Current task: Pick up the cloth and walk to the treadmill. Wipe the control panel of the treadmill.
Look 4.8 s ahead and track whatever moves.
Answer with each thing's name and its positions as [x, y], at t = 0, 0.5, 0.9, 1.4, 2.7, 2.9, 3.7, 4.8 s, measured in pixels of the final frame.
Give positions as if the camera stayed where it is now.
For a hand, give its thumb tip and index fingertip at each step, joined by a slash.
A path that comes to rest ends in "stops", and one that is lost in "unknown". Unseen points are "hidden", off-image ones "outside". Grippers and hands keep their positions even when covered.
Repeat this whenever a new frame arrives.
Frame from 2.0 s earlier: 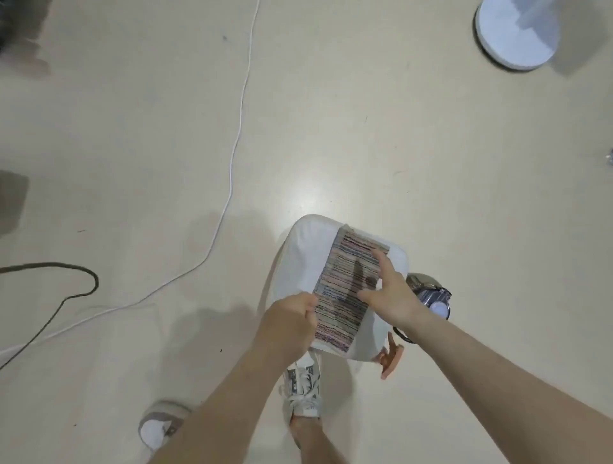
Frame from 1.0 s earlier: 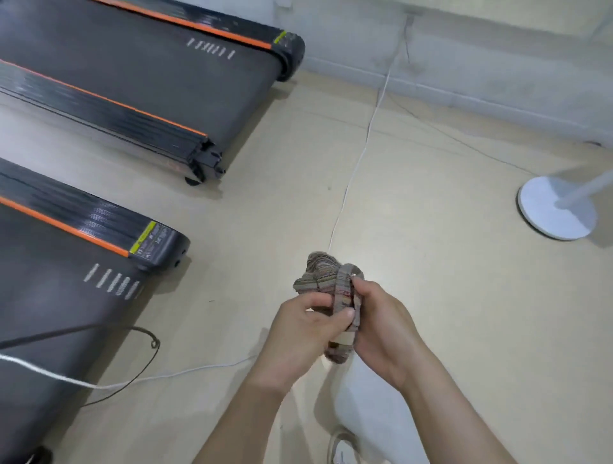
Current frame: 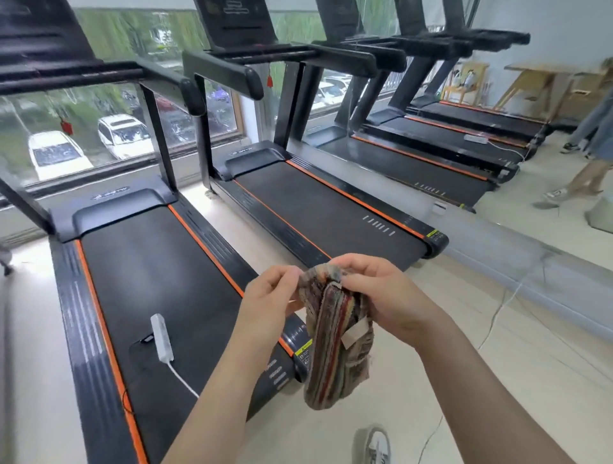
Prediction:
striped multicolored cloth: [335, 335] [358, 178] [363, 141] [304, 80] [260, 12] [256, 17] [242, 49] [236, 49]
left hand: [295, 268]/[311, 281] [322, 149]/[335, 136] [345, 132]/[346, 123] [300, 66]/[304, 66] outside [241, 2]/outside [230, 42]/[223, 37] [231, 44]/[225, 43]
right hand: [338, 283]/[321, 278] [388, 174]/[383, 180] [355, 121]/[353, 120] [310, 74]/[304, 76] [264, 8]/[260, 3] [259, 10]/[256, 4] [244, 46]/[243, 48] [233, 42]/[228, 40]

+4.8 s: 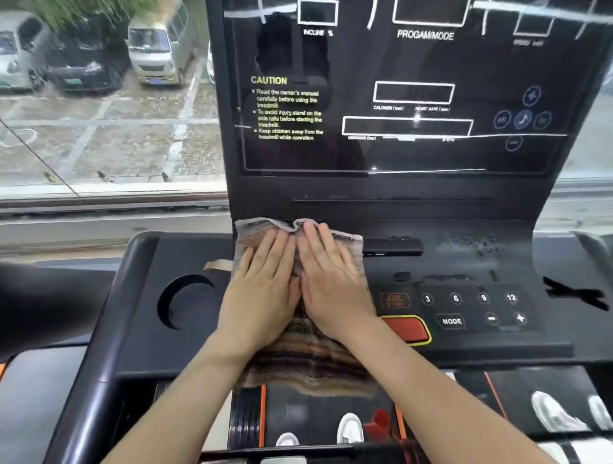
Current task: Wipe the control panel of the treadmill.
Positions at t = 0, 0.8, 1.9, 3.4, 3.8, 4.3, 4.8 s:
striped multicolored cloth: [299, 308] [298, 313] [309, 275] [310, 305] [327, 312] [331, 282] [299, 286]
left hand: [294, 276]/[287, 242] [293, 296]/[287, 260] [212, 279]/[214, 275] [216, 282]/[220, 264] [221, 282]/[222, 264] [231, 284]/[226, 258] [229, 283]/[232, 266]
right hand: [305, 271]/[302, 234] [304, 293]/[293, 263] [262, 281]/[258, 245] [274, 309]/[262, 274] [288, 320]/[275, 283] [292, 282]/[294, 243] [253, 294]/[247, 263]

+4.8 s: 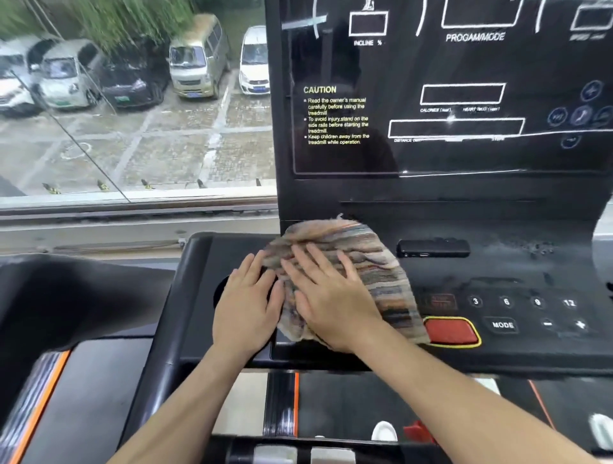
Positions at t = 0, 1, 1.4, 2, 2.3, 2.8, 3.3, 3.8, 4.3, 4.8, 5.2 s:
striped multicolored cloth: [343, 284] [366, 328] [373, 336] [401, 329] [447, 332] [491, 329] [559, 322] [529, 313] [468, 288] [470, 289] [448, 312]
left hand: [278, 279]/[278, 264] [281, 281]/[272, 260] [280, 280]/[273, 259] [288, 279]/[272, 275] [299, 282]/[272, 264] [415, 326]/[426, 295] [431, 309]/[410, 278] [398, 307]/[385, 284] [391, 309]/[382, 285] [391, 308]/[384, 284] [392, 296]/[380, 285]
right hand: [300, 290]/[293, 261] [309, 321]/[305, 285] [325, 351]/[314, 319] [352, 319]/[361, 282] [404, 306]/[415, 273] [429, 302]/[431, 265] [507, 295]/[513, 261] [488, 289]/[463, 256] [420, 259]/[404, 248] [430, 290]/[402, 279] [406, 338]/[386, 297]

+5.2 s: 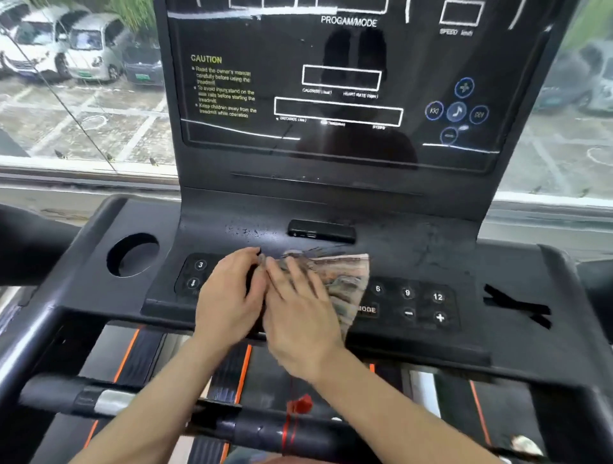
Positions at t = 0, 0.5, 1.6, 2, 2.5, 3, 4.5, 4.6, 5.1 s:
striped multicolored cloth: [321, 292] [451, 309] [466, 311] [436, 287] [432, 305] [423, 295] [357, 248] [342, 242] [280, 233]
left hand: [261, 268]/[264, 259] [378, 308]/[370, 279] [407, 294]/[401, 275] [384, 279]/[401, 259] [413, 264]/[406, 235] [372, 276]/[381, 266] [313, 222]/[304, 214] [296, 215]/[284, 207] [230, 196]/[232, 189]
right hand: [271, 310]/[267, 271] [414, 274]/[431, 241] [436, 272]/[464, 246] [418, 254]/[408, 226] [452, 256]/[451, 236] [398, 241]/[393, 234] [367, 192]/[366, 187] [355, 190]/[353, 185] [302, 183]/[299, 182]

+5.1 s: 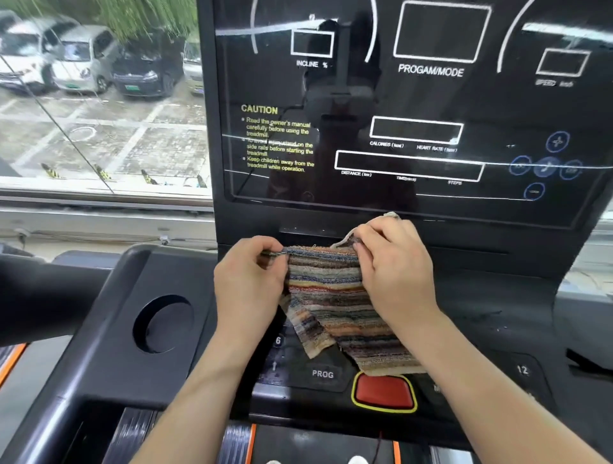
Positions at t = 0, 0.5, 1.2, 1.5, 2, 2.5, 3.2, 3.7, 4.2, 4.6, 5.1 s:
striped multicolored cloth: [340, 301] [300, 292] [311, 293] [347, 284] [458, 307] [459, 283] [419, 336] [566, 324] [600, 287] [457, 344] [507, 356]
left hand: [280, 257]/[284, 251] [241, 258]/[245, 249] [255, 244]/[260, 237] [304, 230]/[310, 222] [423, 262]/[432, 242] [542, 287]/[541, 286] [487, 357]/[487, 326] [529, 337]/[496, 284] [539, 242]/[541, 275] [477, 375]/[465, 349] [526, 401]/[517, 359]
right hand: [362, 241]/[357, 239] [277, 243]/[270, 238] [278, 235]/[277, 234] [395, 242]/[380, 232] [514, 267]/[503, 262] [507, 325]/[514, 318] [478, 337]/[468, 320] [582, 273]/[546, 249] outside [475, 397]/[471, 348] [542, 404]/[524, 354]

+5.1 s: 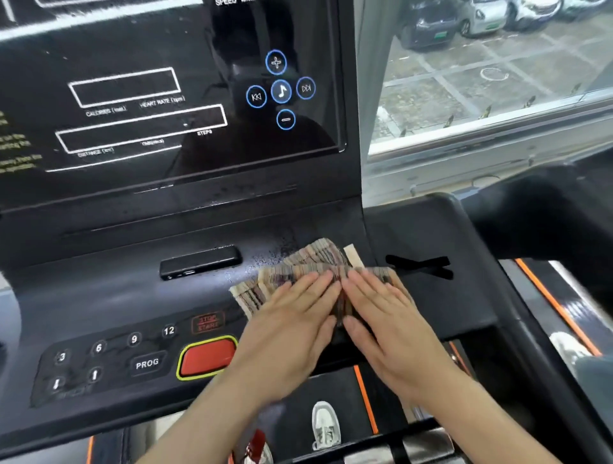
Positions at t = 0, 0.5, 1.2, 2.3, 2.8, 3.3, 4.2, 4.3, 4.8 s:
striped multicolored cloth: [321, 282] [349, 284] [277, 284] [134, 240] [78, 232] [58, 229] [73, 233] [101, 225] [75, 235]
left hand: [333, 317]/[337, 281] [359, 322]/[368, 289] [172, 305]/[174, 263] [18, 261]/[3, 241] stops
right hand: [345, 315]/[342, 274] [376, 305]/[373, 268] [257, 288]/[260, 258] [102, 241]/[109, 237] [60, 191]/[72, 196] [63, 240]/[55, 226] [65, 248]/[57, 237] [97, 241]/[95, 231] [47, 247]/[46, 239]

